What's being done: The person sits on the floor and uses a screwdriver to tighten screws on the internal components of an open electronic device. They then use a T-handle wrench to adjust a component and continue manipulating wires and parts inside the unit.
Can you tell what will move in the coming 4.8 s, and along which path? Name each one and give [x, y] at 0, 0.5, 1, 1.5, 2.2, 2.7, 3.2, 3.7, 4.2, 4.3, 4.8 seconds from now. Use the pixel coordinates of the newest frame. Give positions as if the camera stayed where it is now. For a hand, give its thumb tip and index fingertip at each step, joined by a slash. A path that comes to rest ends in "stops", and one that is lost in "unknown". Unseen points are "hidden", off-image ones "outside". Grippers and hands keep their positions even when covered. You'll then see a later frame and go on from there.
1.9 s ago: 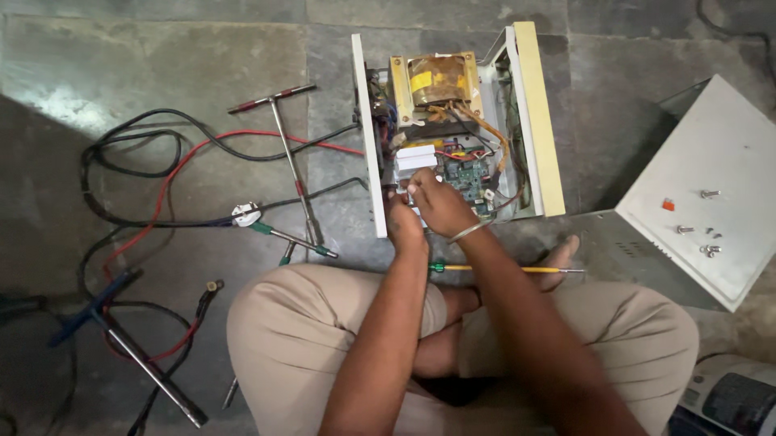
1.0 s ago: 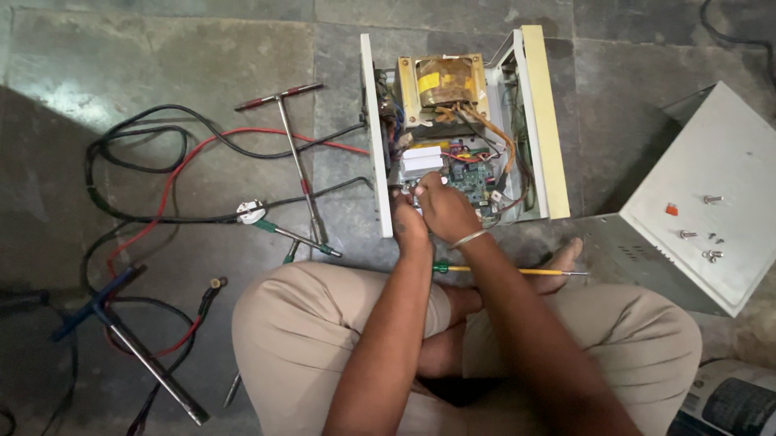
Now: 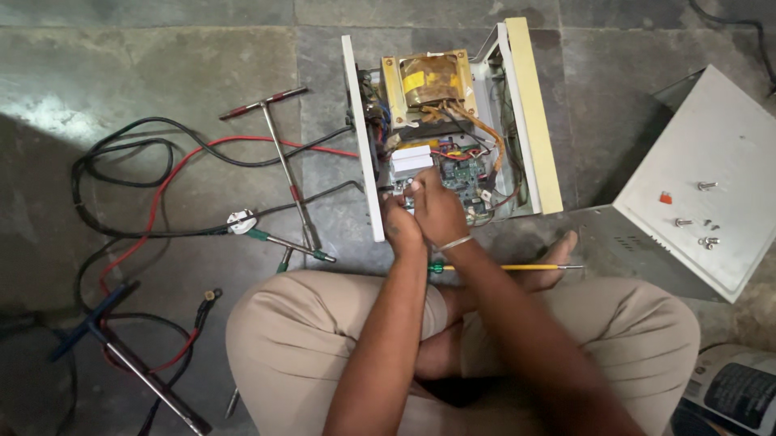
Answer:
green circuit board with white heat sinks: [440, 180] [436, 182] [439, 181] [436, 178] [435, 179] [432, 180] [436, 181] [443, 198] stops
left hand: [386, 196]/[402, 199] [381, 196]/[395, 190] [384, 196]/[402, 197] [372, 188]/[386, 183] [378, 189]/[395, 182] [389, 191]/[396, 187] [387, 199]/[398, 195] [411, 205]/[406, 196] [409, 218]/[401, 200] [407, 217]/[396, 202] [399, 212]/[404, 217]
right hand: [416, 185]/[419, 182] [410, 186]/[414, 180] [413, 183]/[416, 178] [417, 178]/[422, 175] [417, 178]/[421, 175] [417, 178]/[420, 176] [427, 174]/[429, 174] [439, 193]/[442, 193] [439, 203]/[439, 200] [449, 199]/[448, 197] [597, 190]/[597, 183]

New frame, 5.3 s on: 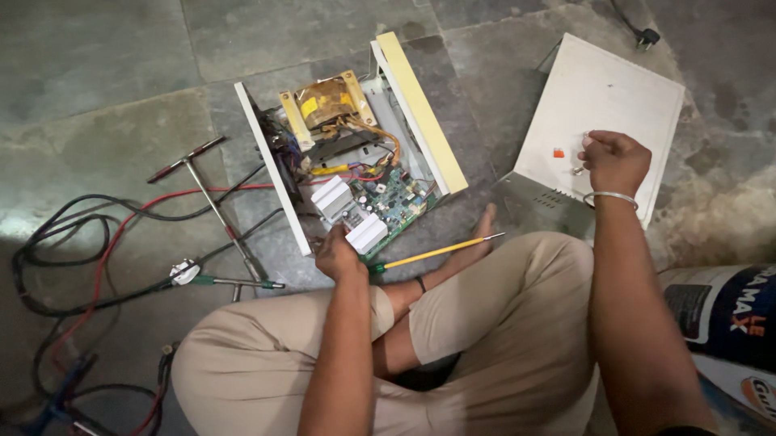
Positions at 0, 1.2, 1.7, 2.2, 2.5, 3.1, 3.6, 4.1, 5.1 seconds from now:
green circuit board with white heat sinks: [370, 208] [365, 203] [364, 195] [372, 195] [374, 194] [376, 195] [380, 193] stops
small metal nut: [583, 137] [560, 157] stops
left hand: [341, 226]/[344, 225] [339, 225]/[345, 223] [340, 221]/[337, 209] [342, 221]/[341, 209] [344, 221]/[342, 209] [348, 225]/[344, 212] [356, 224]/[351, 212] stops
right hand: [589, 142]/[591, 138] [375, 207]/[371, 200] [348, 204]/[341, 202] [347, 219]/[352, 213] [346, 220]/[352, 213] [345, 223]/[350, 212] [362, 216]/[353, 212] [351, 223]/[357, 214] [356, 220]/[356, 214]

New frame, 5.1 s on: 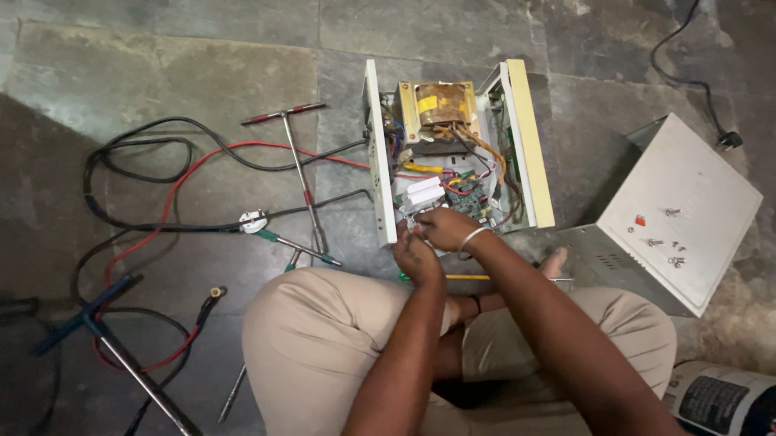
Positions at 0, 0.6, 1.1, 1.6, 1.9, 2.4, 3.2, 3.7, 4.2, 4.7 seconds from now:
left hand: [413, 234]/[406, 221] [416, 230]/[411, 218] [416, 231]/[408, 220] [416, 232]/[410, 221] [417, 229]/[411, 219] [417, 229]/[411, 219] [418, 226]/[409, 217] [422, 231]/[417, 220] [429, 238]/[416, 222] [447, 275]/[425, 252]
right hand: [419, 231]/[417, 226] [424, 231]/[415, 225] [422, 231]/[416, 226] [425, 234]/[418, 225] [426, 234]/[418, 228] [425, 230]/[416, 222] [448, 238]/[442, 215] [519, 221]/[509, 202] [493, 234]/[476, 226] [477, 235]/[474, 232]

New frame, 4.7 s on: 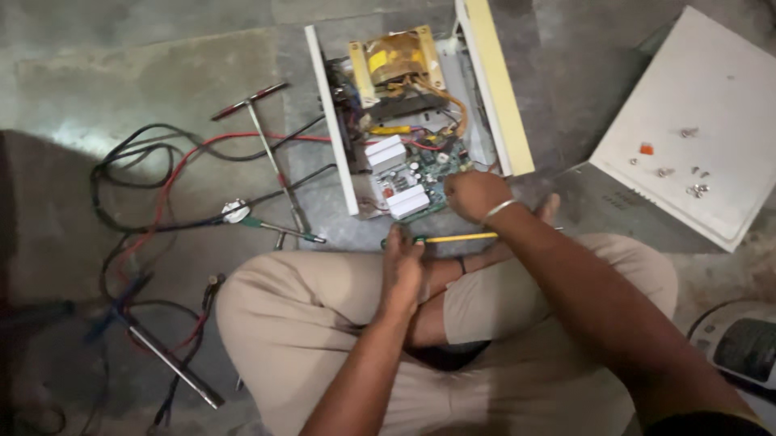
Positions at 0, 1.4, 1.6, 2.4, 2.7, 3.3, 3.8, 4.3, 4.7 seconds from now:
left hand: [420, 243]/[401, 220] [454, 243]/[443, 220] [462, 242]/[452, 220] [456, 243]/[450, 218] [452, 237]/[456, 224] [450, 233]/[457, 219] [446, 231]/[452, 231] [445, 234]/[452, 222] [448, 236]/[451, 224]
right hand: [453, 199]/[452, 195] [446, 206]/[444, 200] [447, 206]/[442, 200] [448, 209]/[460, 211] [454, 209]/[460, 216] [455, 202]/[455, 209] stops

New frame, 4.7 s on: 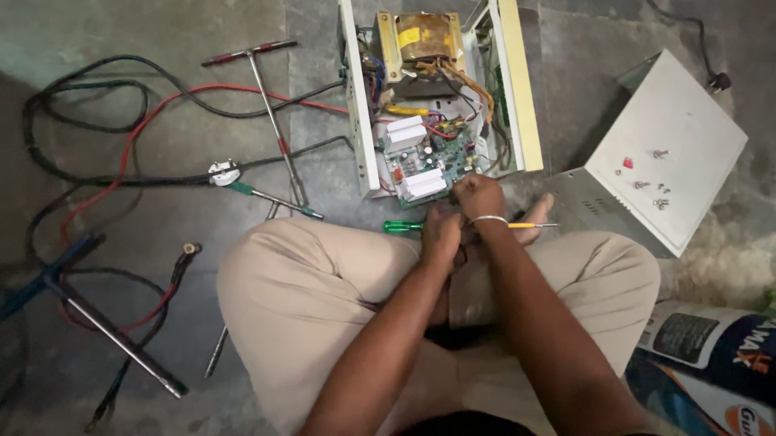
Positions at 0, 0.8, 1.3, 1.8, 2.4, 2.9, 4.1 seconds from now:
left hand: [456, 215]/[457, 204] [459, 212]/[458, 202] [493, 235]/[448, 196] [488, 241]/[444, 195] [483, 234]/[470, 226] [492, 233]/[479, 218] [488, 239]/[476, 225]
right hand: [457, 185]/[460, 186] [460, 186]/[458, 178] [460, 186]/[457, 182] [469, 175]/[470, 172] [487, 171]/[484, 167] [486, 160]/[488, 162] [482, 154]/[483, 154]

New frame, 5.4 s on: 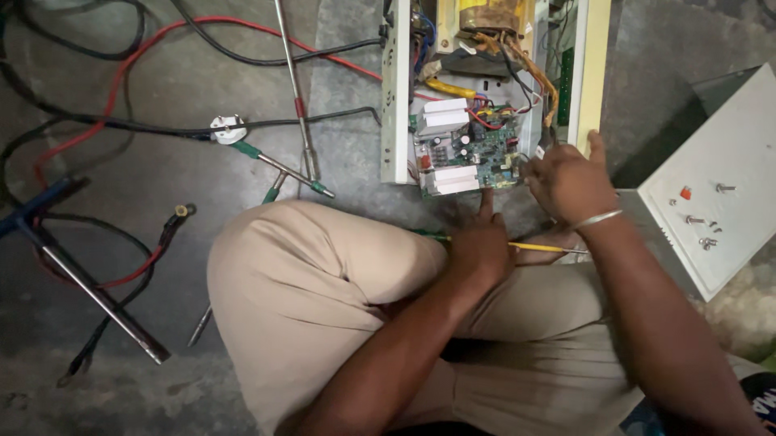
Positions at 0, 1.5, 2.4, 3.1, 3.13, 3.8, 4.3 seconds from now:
left hand: [514, 251]/[496, 218] [508, 252]/[493, 229] [510, 254]/[488, 230] [506, 255]/[488, 231] stops
right hand: [532, 179]/[533, 173] [530, 171]/[528, 169] [525, 182]/[522, 181] [529, 181]/[523, 172] [531, 179]/[526, 172] [526, 151]/[534, 141] [527, 146]/[536, 155]

